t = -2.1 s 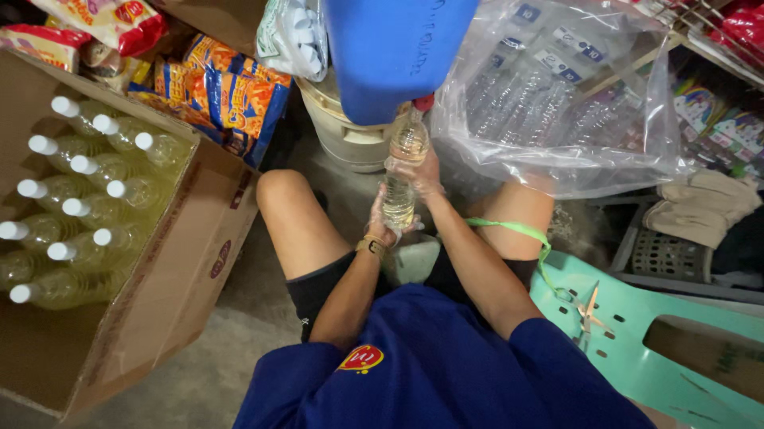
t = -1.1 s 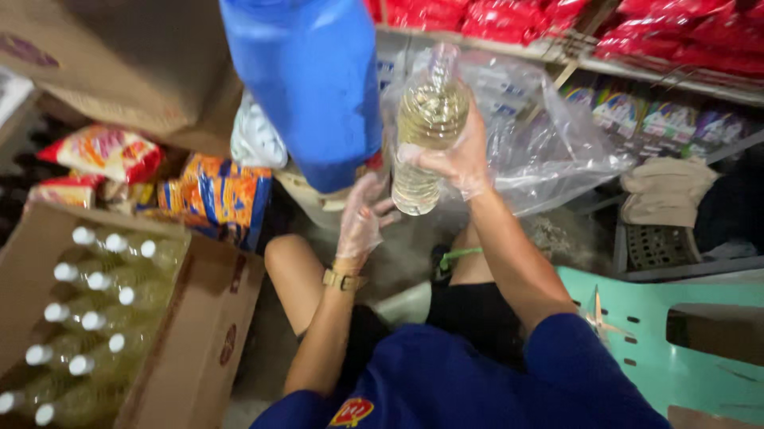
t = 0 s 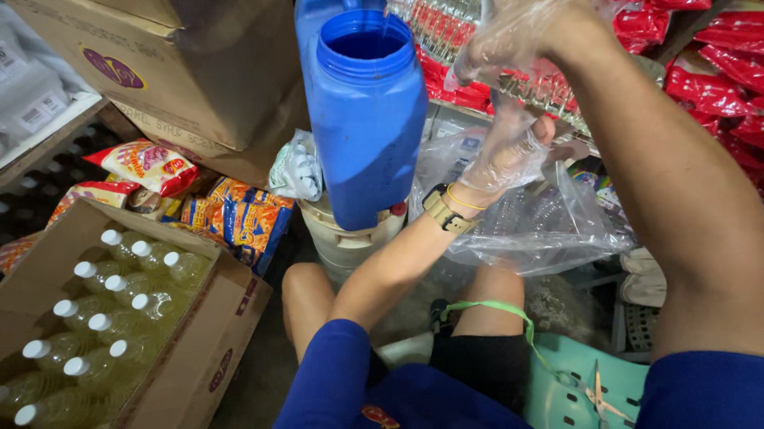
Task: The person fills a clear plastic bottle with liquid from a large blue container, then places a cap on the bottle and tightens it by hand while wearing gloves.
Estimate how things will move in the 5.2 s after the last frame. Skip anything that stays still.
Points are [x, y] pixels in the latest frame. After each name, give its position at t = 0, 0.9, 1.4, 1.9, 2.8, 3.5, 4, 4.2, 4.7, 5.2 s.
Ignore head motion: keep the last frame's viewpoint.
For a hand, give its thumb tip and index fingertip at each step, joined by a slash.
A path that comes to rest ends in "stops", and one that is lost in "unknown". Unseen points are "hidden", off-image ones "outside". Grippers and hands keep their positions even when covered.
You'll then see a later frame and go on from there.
clear plastic bottle of yellow liquid: [489, 60] [453, 79] [430, 96] [483, 80] [488, 71] [437, 87] [446, 84] [447, 84] [458, 181] [440, 243]
left hand: [543, 131]/[540, 79] [469, 161]/[427, 94] [463, 194]/[410, 122] [536, 157]/[526, 139] [539, 129]/[528, 93] [461, 166]/[425, 108] [464, 169]/[417, 99] [465, 169]/[419, 100] [421, 248]/[400, 191] [306, 158]/[303, 152]
right hand: [473, 85]/[484, 60] [439, 60]/outside [412, 119]/[439, 28] [438, 85]/[480, 23] [453, 65]/[468, 40] [422, 71]/[450, 4] [432, 81]/[462, 6] [432, 82]/[462, 8] [447, 193]/[474, 126] [428, 257]/[451, 197]

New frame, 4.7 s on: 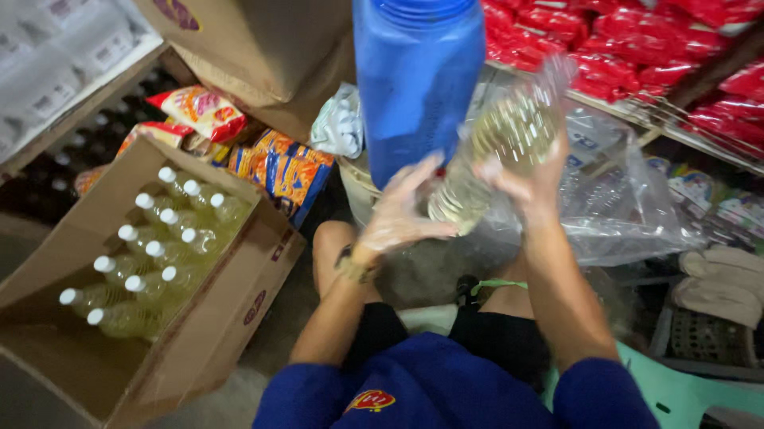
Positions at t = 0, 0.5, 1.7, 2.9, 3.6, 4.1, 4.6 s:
clear plastic bottle of yellow liquid: [499, 153] [471, 218] [464, 229] [420, 215] [315, 226] [316, 232] [331, 225]
white bottle cap: hidden hidden hidden [374, 162] [294, 203] [290, 210] [321, 200]
left hand: [449, 221]/[435, 159] [343, 118]/[341, 111] [330, 94]/[328, 90] [381, 166]/[376, 145] [305, 204]/[292, 197] [314, 207]/[293, 199] [322, 214]/[323, 197]
right hand: [485, 164]/[526, 92] [456, 231]/[489, 171] [443, 242]/[471, 191] [399, 234]/[422, 177] [296, 249]/[311, 192] [300, 258]/[315, 200] [312, 246]/[332, 192]

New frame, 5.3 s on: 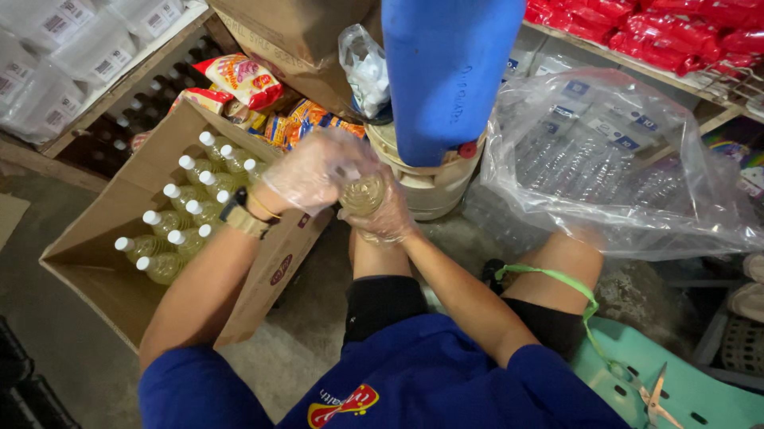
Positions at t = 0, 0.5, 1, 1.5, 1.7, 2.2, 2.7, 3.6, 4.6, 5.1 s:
clear plastic bottle of yellow liquid: [362, 193] [373, 204] [407, 201] [449, 297] [430, 312] [461, 303] [471, 278] [484, 267] [455, 248] [202, 178]
white bottle cap: [347, 172] [365, 170] [386, 169] hidden hidden hidden hidden [438, 274] [415, 225] [130, 144]
left hand: [365, 174]/[360, 164] [389, 167]/[357, 166] [418, 162]/[382, 156] [452, 208]/[422, 198] [462, 224]/[429, 212] [476, 331]/[447, 306] [466, 285]/[438, 265] [468, 238]/[447, 232] [456, 234]/[420, 214] [162, 125]/[131, 135]
right hand: [343, 218]/[367, 160] [368, 242]/[399, 177] [446, 212]/[416, 186] [473, 249]/[450, 234] [446, 276]/[423, 261] [484, 250]/[451, 242] [504, 240]/[483, 230] [538, 262]/[522, 235] [477, 240]/[463, 224] [424, 248]/[424, 234]

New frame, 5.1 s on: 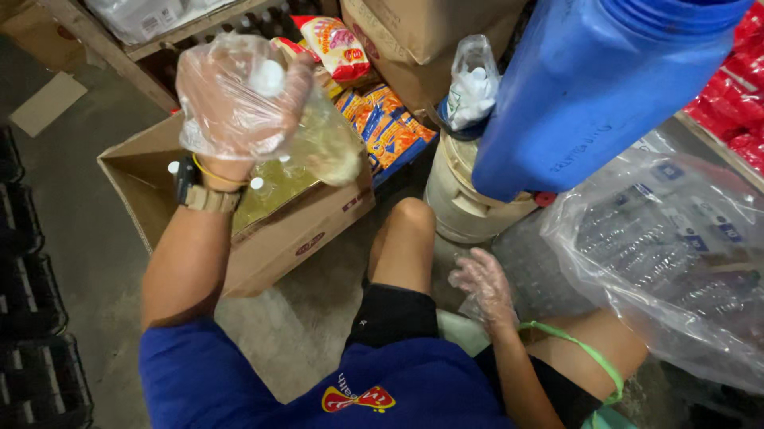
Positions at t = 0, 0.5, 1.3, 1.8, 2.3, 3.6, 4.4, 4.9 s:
clear plastic bottle of yellow liquid: [318, 133] [313, 151] [297, 172] hidden hidden hidden hidden hidden
white bottle cap: [267, 79] [302, 123] hidden hidden hidden hidden [351, 159] [351, 159]
clear ribbed plastic bottle: hidden hidden hidden hidden [612, 234] [582, 269] [509, 256] [512, 244]
left hand: [303, 70]/[271, 71] [318, 121]/[296, 122] [331, 149]/[321, 148] [509, 254]/[499, 253] [531, 291]/[526, 290] [535, 291]/[528, 265] [500, 297]/[499, 272] [501, 289]/[492, 261]
right hand: [472, 266]/[474, 251] [457, 282]/[457, 269] [485, 278]/[485, 268] [614, 232]/[613, 227] [587, 234]/[589, 238] [531, 296]/[574, 271] [515, 238]/[530, 219] [510, 233]/[543, 216]

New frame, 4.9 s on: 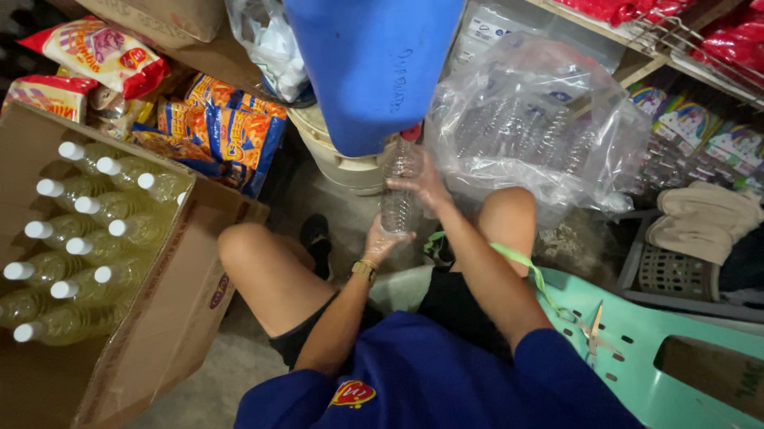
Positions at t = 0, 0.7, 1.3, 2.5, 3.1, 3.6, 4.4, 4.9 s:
left hand: [413, 235]/[393, 212] [413, 230]/[394, 209] [411, 231]/[395, 212] [408, 230]/[395, 210] [366, 207]/[380, 206] [370, 210]/[398, 214] stops
right hand: [390, 186]/[413, 150] [397, 142]/[421, 122] [416, 138]/[404, 128] [382, 195]/[412, 155] [387, 190]/[402, 165] stops

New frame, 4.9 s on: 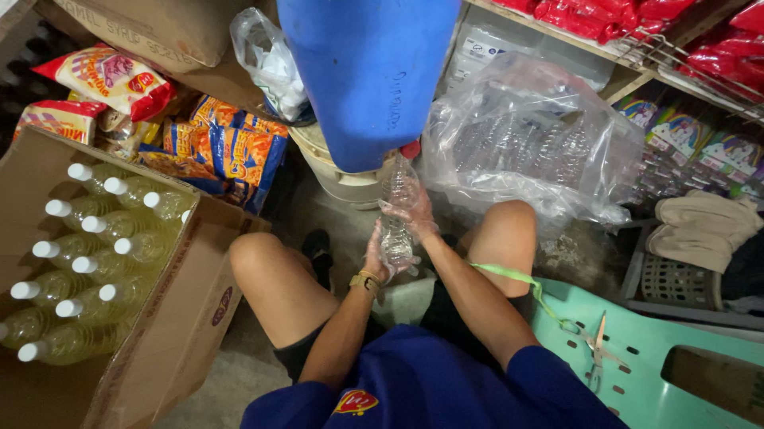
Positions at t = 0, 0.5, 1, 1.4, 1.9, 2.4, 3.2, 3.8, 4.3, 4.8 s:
clear ribbed plastic bottle: [398, 212] [397, 214] [398, 214] [398, 214] [398, 218] [400, 217] [402, 215] [395, 217] [397, 225] [394, 228]
right hand: [389, 210]/[404, 179] [386, 211]/[404, 180] [400, 198]/[405, 182] [387, 212]/[404, 181] [389, 211]/[404, 181] [388, 215]/[405, 183] [389, 209]/[407, 179] [384, 212]/[401, 181] stops

